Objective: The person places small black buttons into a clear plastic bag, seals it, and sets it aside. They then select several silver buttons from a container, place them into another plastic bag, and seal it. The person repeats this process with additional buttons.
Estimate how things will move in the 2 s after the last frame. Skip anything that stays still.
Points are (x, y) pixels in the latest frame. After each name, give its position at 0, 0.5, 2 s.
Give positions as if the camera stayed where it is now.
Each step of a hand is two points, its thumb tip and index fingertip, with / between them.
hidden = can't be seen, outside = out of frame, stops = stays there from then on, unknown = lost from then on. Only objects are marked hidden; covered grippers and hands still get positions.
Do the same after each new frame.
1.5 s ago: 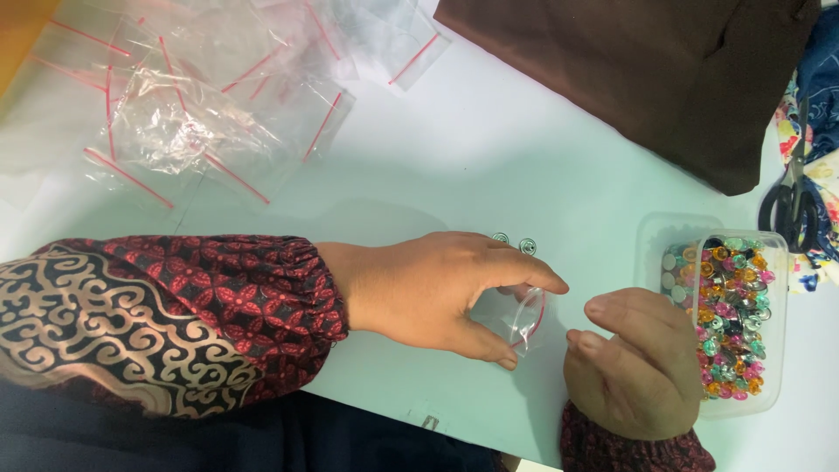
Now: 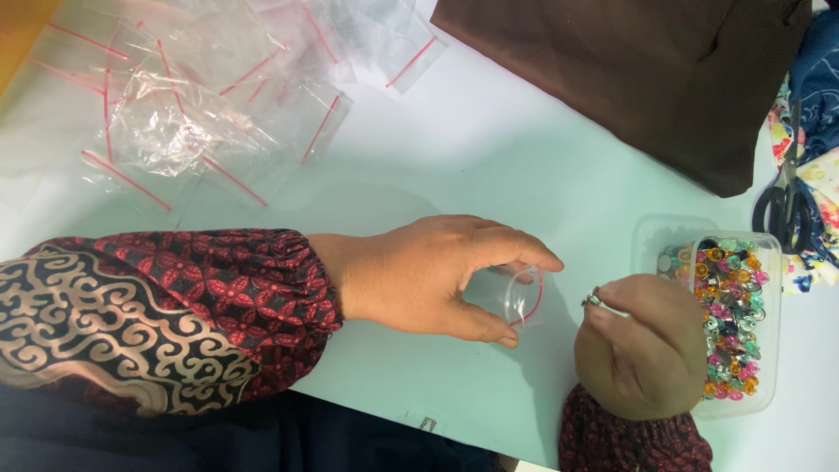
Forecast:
small clear zip bag: (514, 295) (514, 318) (521, 285)
left hand: (506, 341)/(553, 268) (507, 358)/(556, 298) (512, 330)/(558, 256)
right hand: (592, 299)/(593, 313) (557, 321)/(565, 327) (536, 269)/(530, 263)

